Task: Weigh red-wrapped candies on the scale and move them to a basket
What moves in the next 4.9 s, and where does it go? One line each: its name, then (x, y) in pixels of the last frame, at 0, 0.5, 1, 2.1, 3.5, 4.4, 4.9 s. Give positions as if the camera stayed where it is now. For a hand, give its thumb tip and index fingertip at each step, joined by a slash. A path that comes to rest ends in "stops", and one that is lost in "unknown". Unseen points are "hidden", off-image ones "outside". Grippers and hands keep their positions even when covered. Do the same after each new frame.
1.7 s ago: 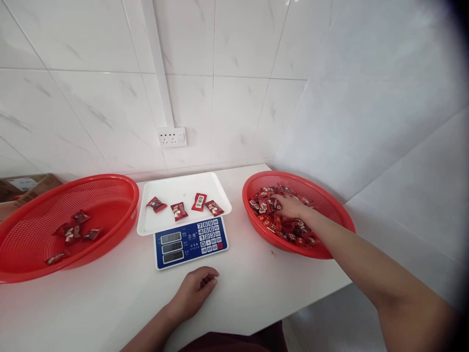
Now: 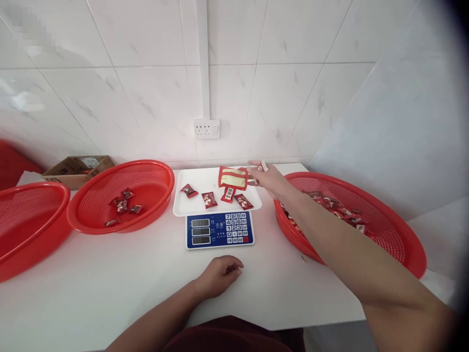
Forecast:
large red and yellow packet: (233, 178) (217, 184) stops
dark red candy with white lettering: hidden hidden hidden (326, 246) (235, 263) (241, 270) (241, 269)
small bright red candy: hidden hidden hidden (290, 246) (241, 279) (224, 276) (224, 283)
small bright red candy: hidden hidden hidden (301, 256) hidden (237, 286) (238, 284)
small white sticker: hidden hidden hidden hidden hidden (218, 262) (187, 231)
left hand: (239, 271)/(244, 268) (240, 273)/(245, 270) (239, 271)/(244, 270) (246, 268)/(249, 258) (241, 270)/(237, 254) (217, 257)/(220, 248) (144, 220)/(143, 214)

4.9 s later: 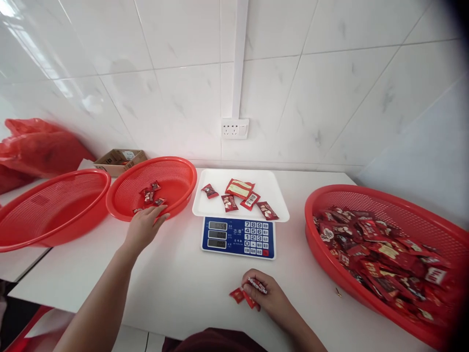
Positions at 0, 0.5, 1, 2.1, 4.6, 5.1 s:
dark red candy with white lettering: (257, 286) (255, 284) (258, 276) (244, 289) (237, 315) (244, 318)
small bright red candy: (237, 294) (237, 294) (237, 294) (237, 294) (237, 294) (261, 321)
small white sticker: (203, 232) (180, 201) (180, 201) (180, 201) hidden hidden
left hand: (166, 214)/(165, 208) (223, 294)/(227, 274) (240, 285)/(242, 282) (235, 297)/(237, 287) (243, 291)/(250, 287) (257, 341)/(263, 303)
right hand: (243, 283)/(244, 289) (242, 284)/(241, 284) (248, 279)/(242, 271) (238, 298)/(232, 277) unknown

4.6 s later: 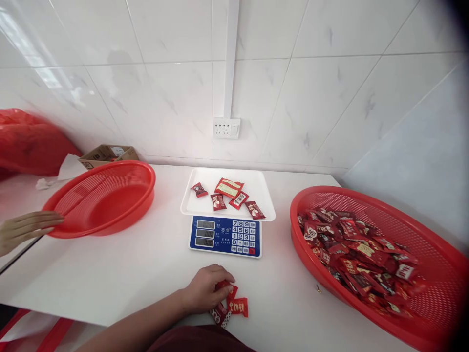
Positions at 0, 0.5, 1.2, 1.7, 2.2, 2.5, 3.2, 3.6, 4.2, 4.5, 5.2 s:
small dark red candy: (199, 190) (199, 190) (199, 190) (202, 191) (204, 192) (204, 195) (116, 192) stops
red candy with white picture: (218, 201) (218, 201) (218, 201) (218, 201) (218, 201) (218, 201) (218, 201) (217, 204) (167, 194) (142, 188) (142, 188)
large red and yellow packet: (229, 188) (229, 188) (229, 188) (229, 188) (229, 188) (229, 188) (229, 188) (229, 188) (229, 188) (229, 188) (170, 166)
dark red candy with white lettering: (221, 313) (227, 316) (219, 296) stops
small bright red candy: (238, 307) (243, 319) (230, 283) hidden hidden hidden hidden hidden hidden hidden hidden
left hand: (227, 289)/(234, 285) (239, 338)/(246, 300) (218, 253)/(222, 243) (219, 195)/(219, 180) (200, 196)/(208, 188) (201, 197)/(206, 194) (185, 196)/(199, 191) (209, 205)/(219, 203) (166, 178)/(164, 171) (215, 199)/(222, 183) (173, 177)/(176, 162)

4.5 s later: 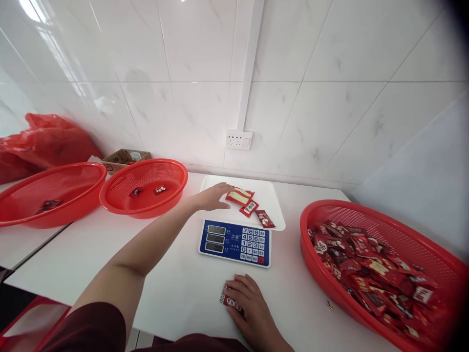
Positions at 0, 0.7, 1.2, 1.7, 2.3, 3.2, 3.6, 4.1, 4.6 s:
red candy with barcode label: (249, 207) (249, 207) (250, 207) hidden hidden hidden hidden (142, 200) (142, 200)
long dark red candy: (265, 219) (265, 219) (265, 219) (265, 219) (263, 213) (204, 181) hidden hidden hidden
large red and yellow packet: (239, 197) (187, 171) (164, 195) stops
dark red candy with white lettering: (231, 300) (231, 300) (231, 300) (231, 300) (231, 300) (231, 300) (231, 300) (265, 278) (277, 261)
small bright red candy: hidden hidden hidden hidden hidden hidden hidden (248, 334) (239, 264)
small bright red candy: hidden hidden hidden hidden hidden hidden hidden (260, 290) (283, 282)
left hand: (227, 205)/(235, 190) (189, 181)/(193, 168) (250, 215)/(251, 201) (251, 212)/(257, 211) (266, 219)/(267, 217) (201, 185)/(208, 177) (173, 183)/(168, 170) (259, 330)/(264, 313) (251, 307)/(265, 316)
right hand: (230, 306)/(222, 294) (230, 306)/(222, 293) (231, 306)/(222, 293) (231, 305)/(222, 292) (230, 306)/(222, 293) (231, 305)/(223, 292) (231, 303)/(223, 294) (262, 269)/(257, 263) (289, 252)/(274, 255)

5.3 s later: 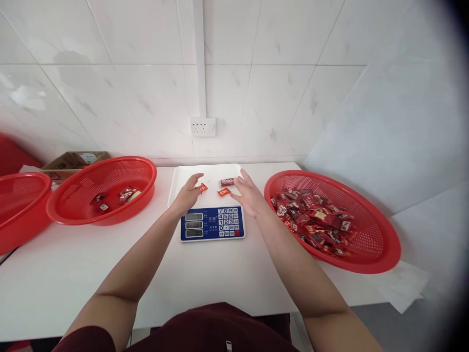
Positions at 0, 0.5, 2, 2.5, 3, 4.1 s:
left hand: (200, 192)/(204, 174) (216, 219)/(216, 211) unknown
right hand: (233, 177)/(241, 168) (287, 215)/(281, 200) (285, 225)/(271, 208) (284, 225)/(271, 209) (289, 223)/(279, 215) (314, 217)/(306, 207)

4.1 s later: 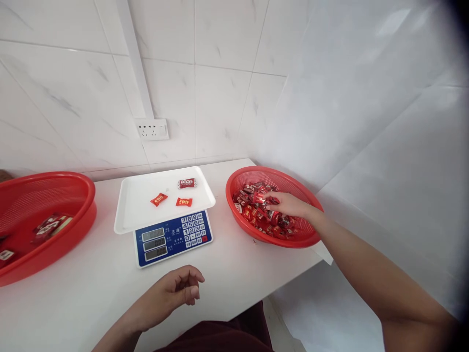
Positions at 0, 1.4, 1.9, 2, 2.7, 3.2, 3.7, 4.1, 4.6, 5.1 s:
red and brown candy: hidden (190, 244) (188, 239) (188, 237) (169, 206) stops
maroon candy with white picture: hidden hidden (173, 246) (172, 249) (168, 265) (192, 249) (192, 202) (182, 195) stops
glossy red candy: hidden hidden hidden hidden (161, 239) (172, 236) (147, 249) (183, 267) (163, 194) (163, 194)
bunch of red-wrapped candies: (265, 198) (170, 236) (160, 234) (158, 234) (147, 254) (158, 254) (133, 272) (166, 301) (172, 305) (187, 285)
left hand: (203, 287)/(204, 285) (170, 233)/(174, 229) (154, 222)/(161, 222) (150, 223)/(158, 224) (145, 237)/(154, 235) (157, 235)/(161, 239) (136, 251)/(140, 250) (175, 272)/(179, 265) (175, 269)/(180, 273) (185, 274)/(186, 267)
right hand: (268, 208)/(261, 200) (174, 255)/(174, 229) (183, 245)/(183, 221) (182, 243)/(183, 219) (174, 246)/(169, 232) (192, 248)/(191, 243) (195, 215)/(196, 200) (182, 275)/(174, 267) (176, 231)/(174, 214) (173, 300)/(167, 277)

